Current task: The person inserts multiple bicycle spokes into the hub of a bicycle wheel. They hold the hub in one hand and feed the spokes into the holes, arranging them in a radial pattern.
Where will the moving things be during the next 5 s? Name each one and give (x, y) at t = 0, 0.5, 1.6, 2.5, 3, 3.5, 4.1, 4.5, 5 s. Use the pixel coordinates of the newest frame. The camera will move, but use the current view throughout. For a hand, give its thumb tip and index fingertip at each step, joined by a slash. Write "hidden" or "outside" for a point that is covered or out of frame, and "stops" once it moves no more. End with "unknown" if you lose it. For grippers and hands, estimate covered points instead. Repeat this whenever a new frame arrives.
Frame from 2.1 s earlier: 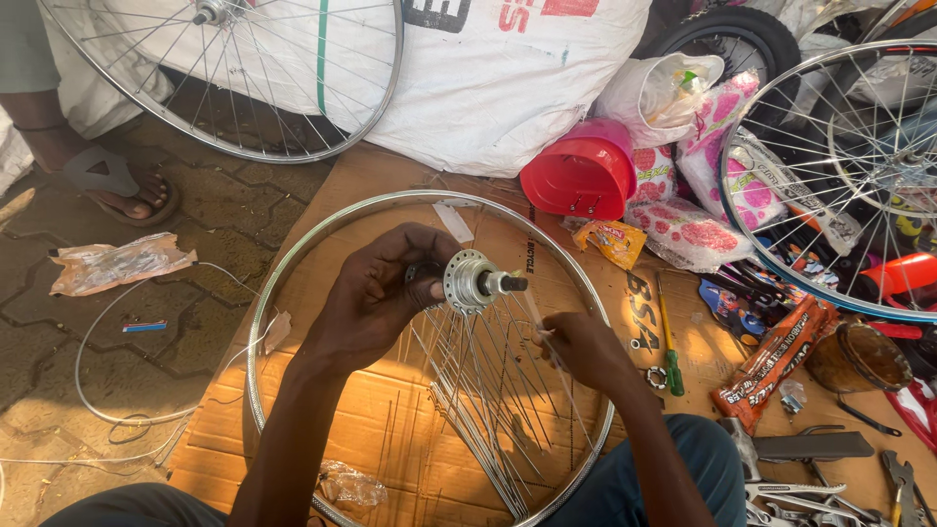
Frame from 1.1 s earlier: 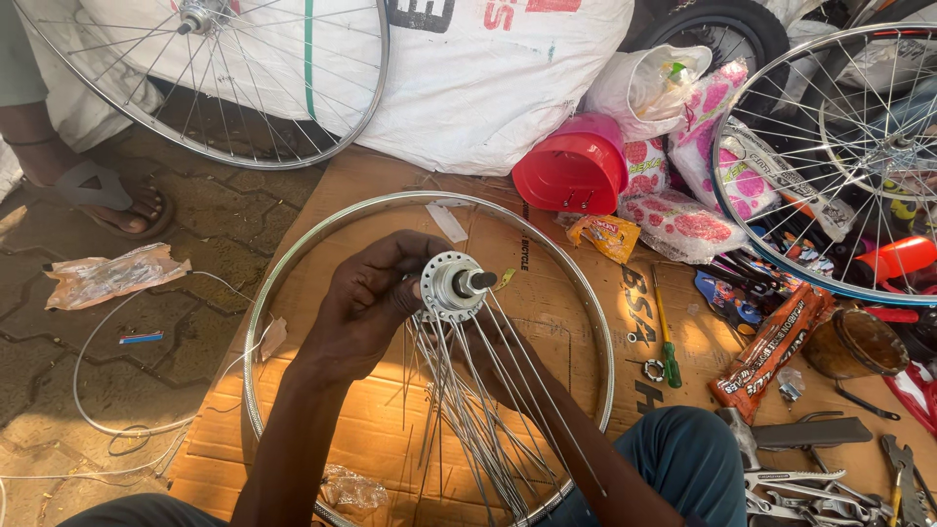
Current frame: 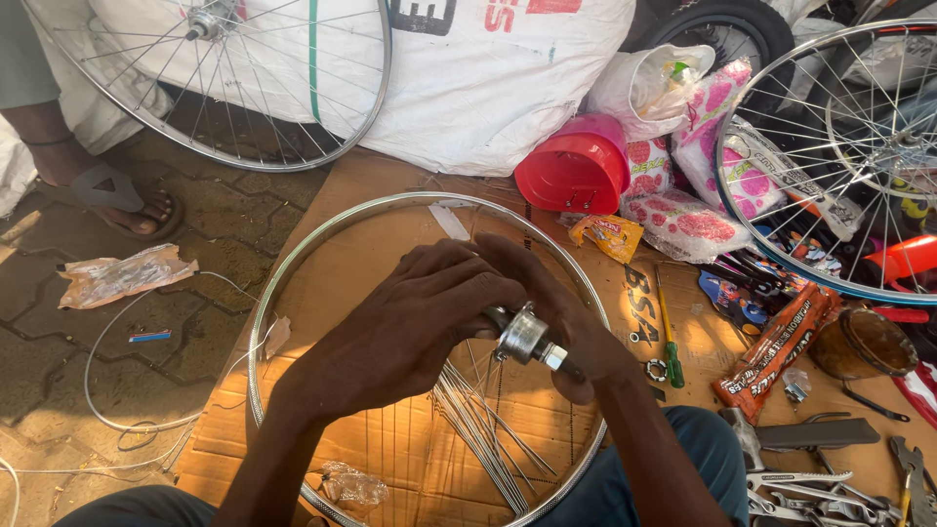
silver wheel hub with spokes: (515, 334) (512, 284) (397, 303) (409, 300) (423, 309) (439, 313) (441, 304) stops
bunch of steel spokes: (477, 436) (477, 436) (470, 410) (544, 367) (630, 310) (593, 284) (545, 358) (551, 392) (605, 356)
left hand: (501, 336)/(523, 299) (486, 291)/(521, 254) (353, 199)/(371, 208) (356, 209)/(365, 223) (376, 214)/(379, 226) (391, 213)/(392, 224) (375, 214)/(383, 229) (369, 213)/(380, 231) (363, 216)/(370, 226)
right hand: (562, 376)/(495, 244) (418, 416)/(407, 370) (458, 388)/(462, 376) (535, 372)/(529, 356) (593, 317)/(606, 284) (562, 290)/(578, 257) (526, 361)/(517, 337) (549, 385)/(541, 372) (572, 358)/(576, 330)

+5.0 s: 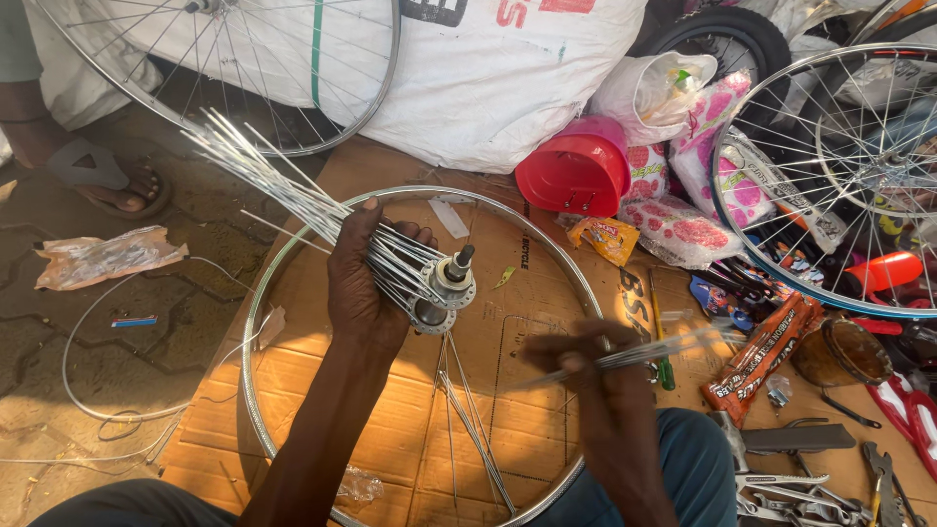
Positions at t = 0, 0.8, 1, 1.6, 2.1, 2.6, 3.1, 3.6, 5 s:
silver wheel hub with spokes: (441, 294) (453, 296) (460, 279) (461, 284) (464, 288) (461, 294) (460, 303) stops
bunch of steel spokes: (622, 357) (574, 270) (649, 276) (639, 269) (552, 274) (712, 241) (707, 222) (685, 212) (433, 382)
left hand: (369, 206)/(374, 216) (382, 213)/(388, 221) (382, 216)/(390, 221) (387, 216)/(399, 222) (392, 220)/(401, 227) (390, 217)/(397, 231) (402, 214)/(409, 227) (418, 220)/(423, 230) (397, 199)/(407, 201)
right hand: (573, 358)/(578, 330) (566, 315)/(566, 288) (583, 289)/(596, 261) (585, 275)/(605, 254) (545, 313)/(545, 295) (655, 250)/(688, 214) (625, 247)/(662, 213) (606, 245)/(627, 207) (417, 418)/(425, 319)

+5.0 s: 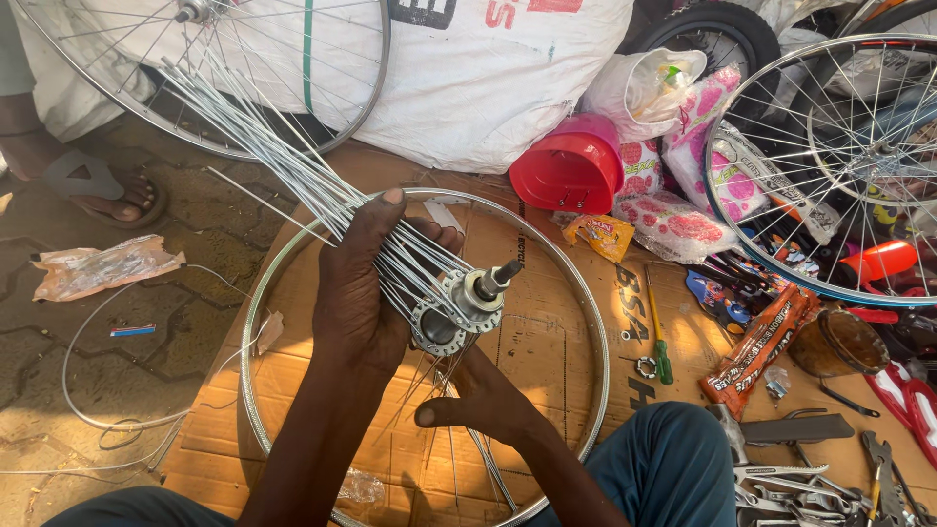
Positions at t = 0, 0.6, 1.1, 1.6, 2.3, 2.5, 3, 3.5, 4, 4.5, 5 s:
silver wheel hub with spokes: (458, 309) (409, 299) (386, 286) (333, 251) (368, 261) (389, 269) (418, 276) (436, 291) stops
bunch of steel spokes: (486, 457) (486, 457) (486, 457) (477, 397) (535, 358) (520, 364) (496, 391) (632, 277) (592, 283) (596, 286) (615, 277)
left hand: (390, 202)/(400, 204) (232, 170)/(270, 172) (289, 190)/(299, 211) (200, 172)/(223, 203) (232, 203)/(253, 216) (266, 204)/(285, 217) (301, 210)/(330, 220) (333, 214)/(353, 227) stops
right hand: (417, 419)/(423, 321) (527, 382)/(526, 353) (475, 388)/(509, 350) (473, 392)/(481, 383) (523, 370)/(519, 359) (514, 379)/(508, 367) (470, 400)/(461, 388) (588, 284)/(606, 246) (564, 283)/(584, 257) (562, 284)/(578, 259) (576, 277)/(588, 251)

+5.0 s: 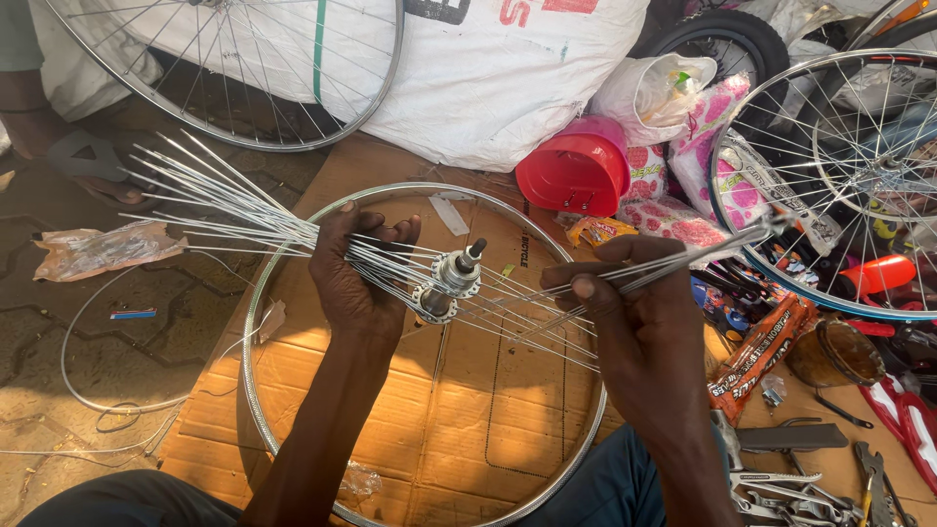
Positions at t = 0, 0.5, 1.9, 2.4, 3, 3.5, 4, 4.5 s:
silver wheel hub with spokes: (445, 285) (451, 287) (443, 316) (442, 309) (448, 324) (446, 312) stops
bunch of steel spokes: (637, 275) (623, 277) (632, 250) (736, 237) (676, 206) (732, 208) (691, 234) (685, 235)
left hand: (344, 210)/(364, 223) (349, 208)/(366, 223) (358, 186)/(388, 213) (357, 185)/(379, 211) (377, 189)/(402, 219) (366, 187)/(390, 214) (369, 192)/(393, 219) (372, 196)/(394, 221)
right hand: (583, 278)/(596, 251) (576, 281)/(594, 262) (588, 254)/(594, 230) (676, 251)/(691, 207) (616, 234)/(628, 200) (685, 217)/(700, 186) (655, 233)/(670, 217) (648, 236)/(657, 224)

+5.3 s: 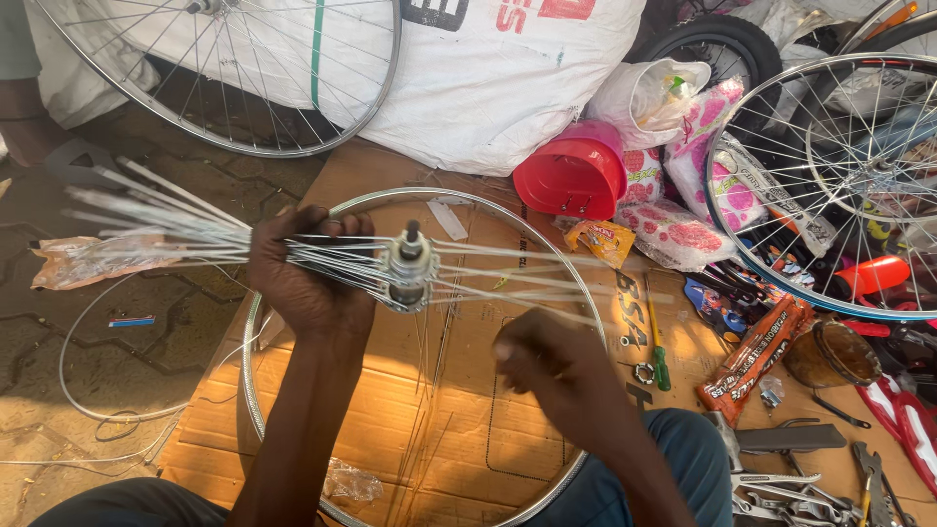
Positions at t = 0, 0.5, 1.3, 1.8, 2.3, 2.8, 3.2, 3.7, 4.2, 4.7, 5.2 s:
silver wheel hub with spokes: (408, 272) (354, 249) (432, 292) (446, 299) (445, 307) (444, 312) (465, 310) (473, 311) (428, 245) (444, 312) (436, 307)
single steel spoke: (444, 329) (455, 314) (626, 247) (621, 253) (556, 351) hidden hidden hidden hidden hidden hidden
left hand: (283, 210)/(311, 213) (178, 202)/(226, 205) (326, 199)/(343, 211) (348, 204)/(364, 217) (340, 182)/(378, 200) (359, 150)/(415, 178) (393, 132)/(442, 171) (456, 119)/(483, 162) (382, 100)/(403, 128) (386, 243)/(399, 253) (427, 220)/(442, 249)
right hand: (509, 355)/(509, 356) (432, 343)/(446, 340) (561, 273)/(591, 244) (569, 272)/(597, 244) (553, 284)/(540, 269) (500, 307)/(493, 299) (513, 302)/(497, 300) (571, 358)/(519, 264) (477, 427)/(463, 383) (502, 442)/(506, 397) (494, 439)/(492, 434)

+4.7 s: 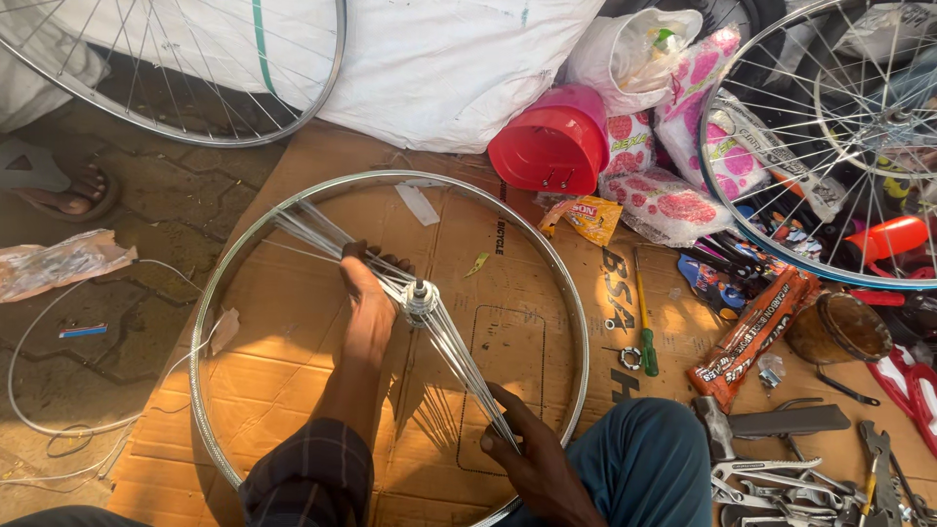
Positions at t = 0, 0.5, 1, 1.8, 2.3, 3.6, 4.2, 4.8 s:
silver wheel hub with spokes: (420, 302) (411, 297) (420, 285) (431, 253) (426, 254) (431, 275) (424, 271) (422, 265)
bare silver wheel rim: (389, 356) (389, 356) (389, 356) (398, 307) stops
left hand: (358, 232)/(374, 241) (400, 205)/(419, 234) (392, 192)/(413, 228) (437, 312)/(422, 313) (436, 301)/(433, 319) (444, 297)/(452, 303) (444, 292)/(450, 294) (425, 294)/(423, 296)
right hand: (482, 434)/(488, 386) (471, 432)/(473, 425) (472, 411)/(468, 428) (464, 363)/(459, 374) (462, 366)/(449, 364) (458, 402)/(441, 419) (474, 380)/(459, 385) (471, 374)/(460, 350)

